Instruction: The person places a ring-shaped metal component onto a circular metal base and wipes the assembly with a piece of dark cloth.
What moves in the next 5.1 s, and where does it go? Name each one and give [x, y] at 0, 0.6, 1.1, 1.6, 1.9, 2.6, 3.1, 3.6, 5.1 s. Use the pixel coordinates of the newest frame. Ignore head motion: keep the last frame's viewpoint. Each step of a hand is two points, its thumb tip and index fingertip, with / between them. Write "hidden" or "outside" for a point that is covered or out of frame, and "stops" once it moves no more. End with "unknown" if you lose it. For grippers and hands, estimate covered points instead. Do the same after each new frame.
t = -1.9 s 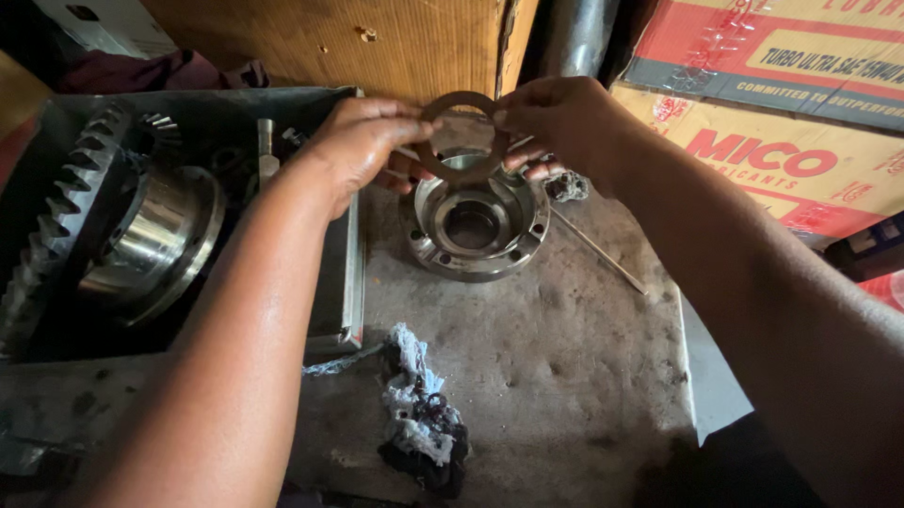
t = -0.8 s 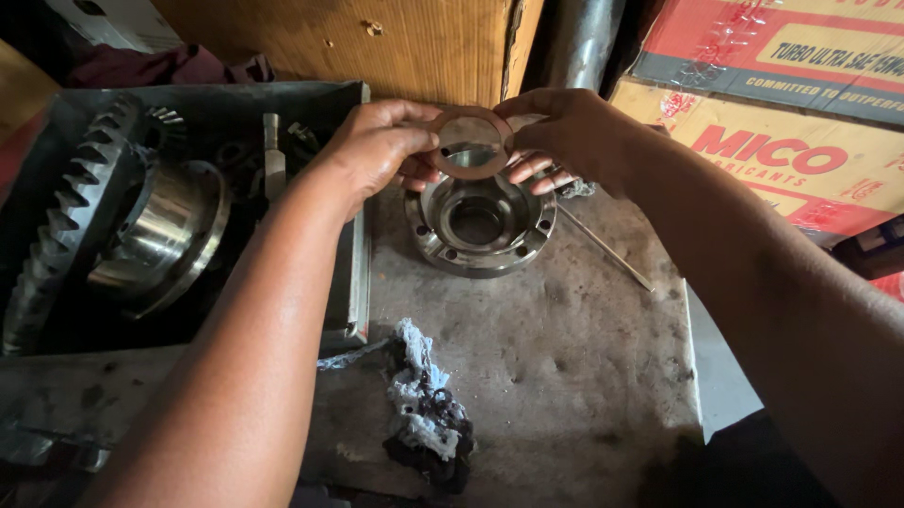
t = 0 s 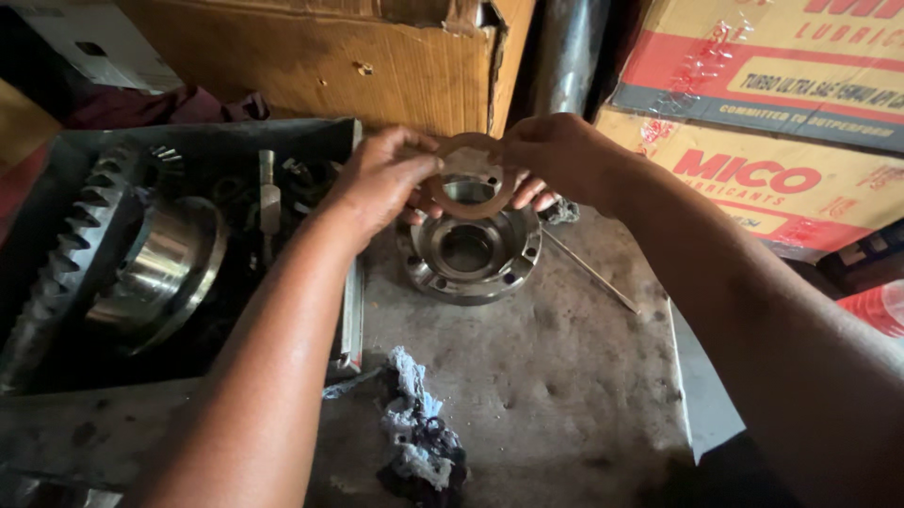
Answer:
flat copper ring washer: [470, 176] [470, 184] [458, 171] [454, 132] [470, 165] [482, 222] [475, 239] hidden hidden
left hand: [436, 161]/[436, 151] [443, 171]/[444, 162] [425, 159]/[432, 147] [409, 106]/[435, 144] [450, 137]/[445, 163] [462, 208]/[452, 195] [440, 226]/[444, 225] [470, 225]/[452, 221] [470, 254]/[461, 245]
right hand: [503, 148]/[498, 166] [501, 158]/[505, 180] [506, 158]/[486, 140] [500, 127]/[494, 130] [501, 137]/[506, 164] [496, 196]/[489, 178] [481, 233]/[485, 214] [485, 237]/[497, 221] [501, 261]/[509, 258]

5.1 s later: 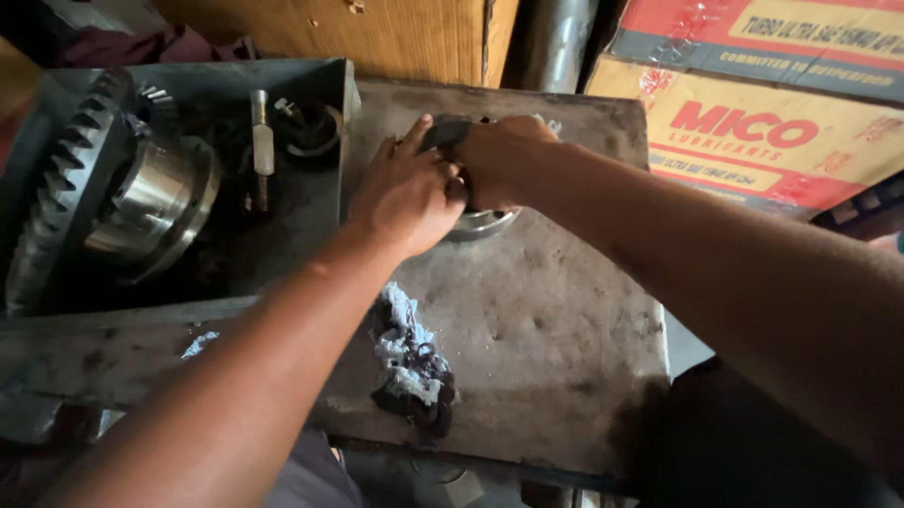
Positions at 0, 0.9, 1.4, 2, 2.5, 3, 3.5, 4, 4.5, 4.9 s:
left hand: [458, 189]/[450, 182] [455, 179]/[446, 167] [446, 161]/[428, 115] [418, 173]/[389, 135] [429, 180]/[391, 143] [429, 180]/[393, 138] [426, 171]/[397, 141] [432, 182]/[394, 141] [436, 197]/[386, 98] [442, 196]/[391, 98]
right hand: [489, 196]/[497, 194] [463, 187]/[472, 170] [458, 166]/[464, 125] [465, 161]/[495, 133] [476, 161]/[497, 136] [481, 163]/[499, 131] [471, 168]/[498, 132] [467, 171]/[499, 126] [468, 177]/[499, 77] [475, 177]/[496, 83]

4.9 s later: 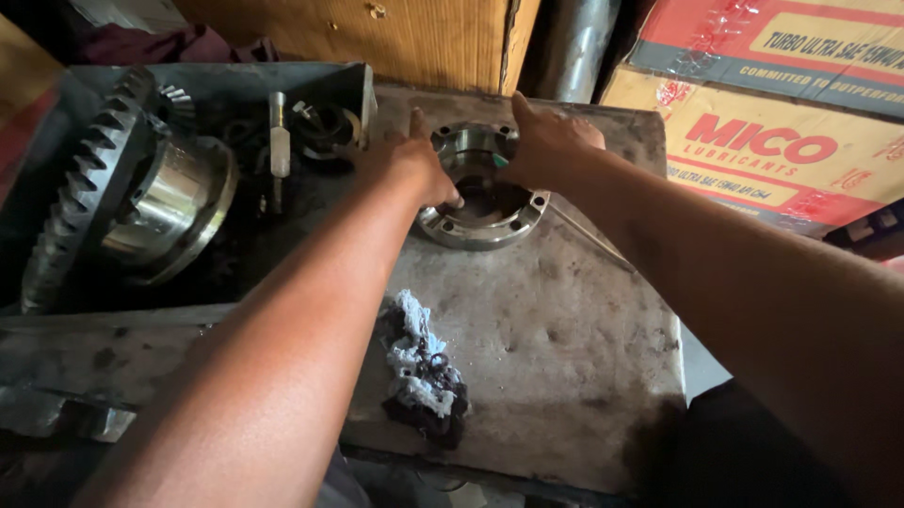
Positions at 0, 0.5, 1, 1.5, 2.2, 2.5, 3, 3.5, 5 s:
left hand: [457, 203]/[410, 104] [452, 199]/[403, 106] [462, 161]/[412, 109] [422, 162]/[427, 169] [427, 170]/[438, 167] [428, 152]/[427, 147] [425, 153]/[428, 160] stops
right hand: [491, 185]/[515, 92] [491, 181]/[511, 92] [474, 174]/[471, 145] [478, 223]/[451, 194] [472, 225]/[475, 205] [466, 219]/[466, 188] [451, 197]/[479, 179] [445, 196]/[468, 173] [456, 200]/[493, 185]

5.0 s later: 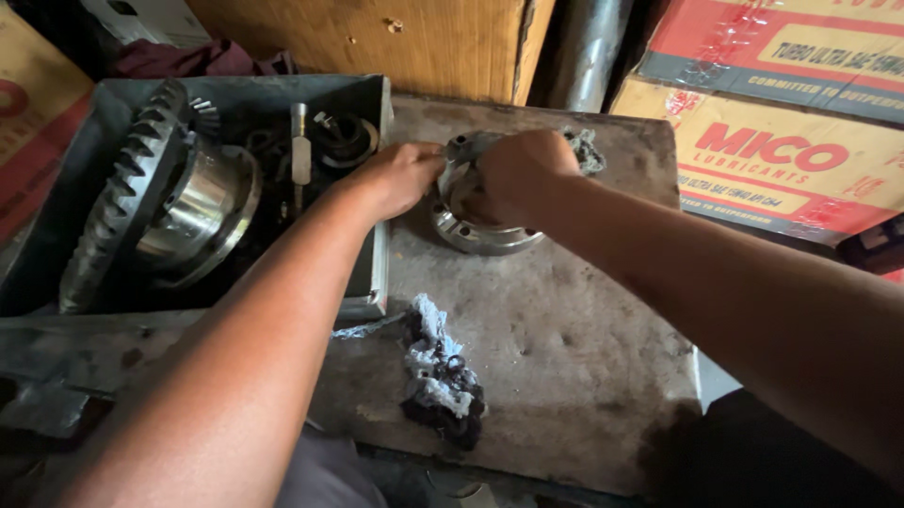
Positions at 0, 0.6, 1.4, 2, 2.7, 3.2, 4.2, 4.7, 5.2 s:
left hand: [443, 161]/[447, 165] [444, 158]/[448, 163] [440, 154]/[443, 157] [444, 159]/[441, 163] [456, 167]/[440, 144] stops
right hand: [469, 205]/[506, 190] [470, 201]/[500, 199] [478, 219]/[465, 190] [481, 226]/[483, 199] [472, 217]/[509, 198] [470, 209]/[495, 199] [472, 218]/[453, 189] [479, 214]/[469, 203] [466, 219]/[475, 195]

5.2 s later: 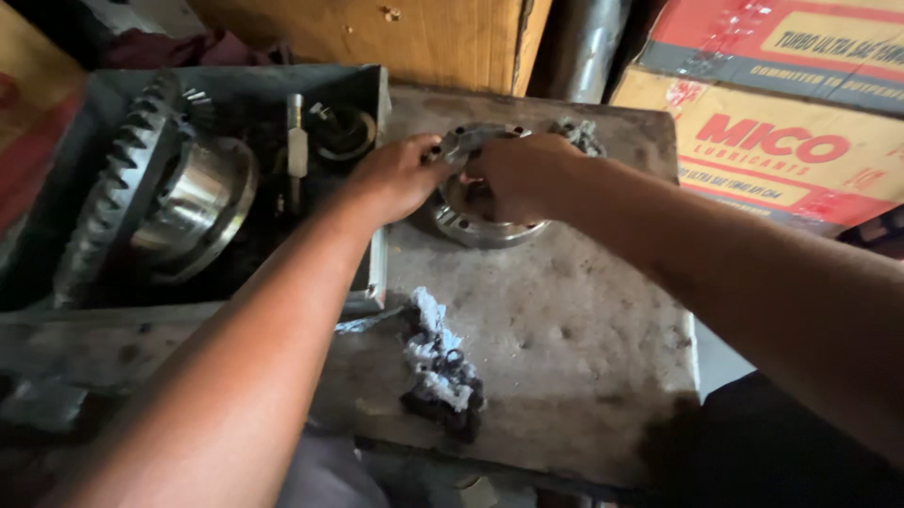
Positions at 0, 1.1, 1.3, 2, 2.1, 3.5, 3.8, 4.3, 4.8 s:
flat copper ring washer: [480, 196] [480, 199] [475, 199] [478, 198] [479, 195] [475, 198] [470, 194] [529, 112] [454, 80]
left hand: [455, 164]/[442, 148] [453, 164]/[439, 143] [450, 166]/[436, 142] [460, 163]/[442, 144] [456, 164]/[445, 152] [453, 163]/[440, 150] [455, 156]/[443, 140] [497, 85]/[503, 87] [443, 32]/[442, 41]
right hand: [467, 217]/[475, 193] [482, 215]/[472, 197] [465, 203]/[509, 198] [469, 195]/[492, 189] [482, 211]/[508, 196] [476, 211]/[478, 207] [465, 194]/[481, 186] [533, 50]/[518, 61] [436, 321]/[435, 284]

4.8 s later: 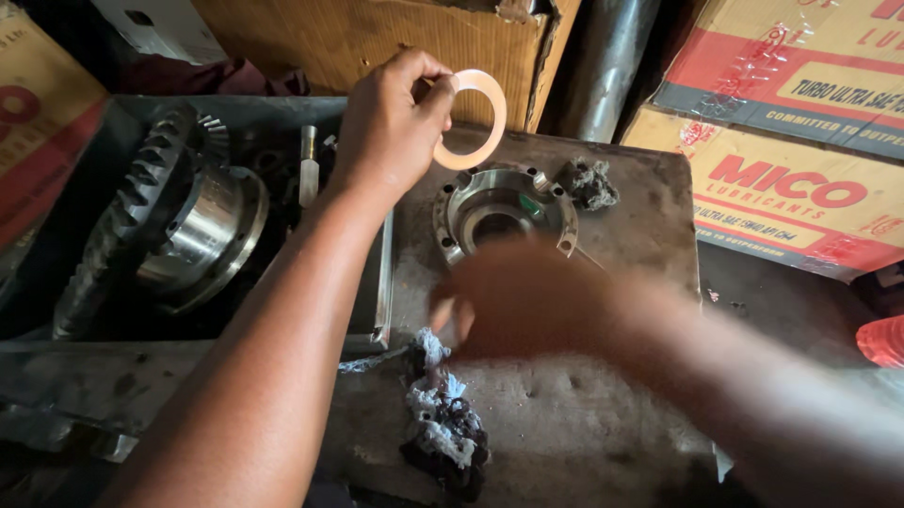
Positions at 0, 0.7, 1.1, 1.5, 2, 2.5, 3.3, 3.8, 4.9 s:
flat copper ring washer: [465, 120] [490, 153] [479, 132] [484, 134] [488, 136] [460, 111] [483, 118] [495, 129] [446, 106]
dark and pale blue rag: [445, 418] [520, 119] [508, 126] [514, 127] [511, 127] [488, 129] [511, 124] [528, 123] [485, 126]
left hand: [455, 74]/[454, 82] [491, 95]/[507, 89] [467, 81]/[470, 89] [485, 81]/[492, 86] [480, 80]/[491, 81] [435, 39]/[433, 65] [462, 56]/[459, 80] [481, 66]/[485, 84] [400, 16]/[419, 16]
right hand: [437, 366]/[439, 325] [543, 98]/[537, 69] [532, 111]/[512, 115] [539, 115]/[514, 107] [534, 97]/[511, 105] [523, 111]/[501, 108] [556, 98]/[547, 96] [548, 100]/[531, 112] [513, 116]/[491, 108]

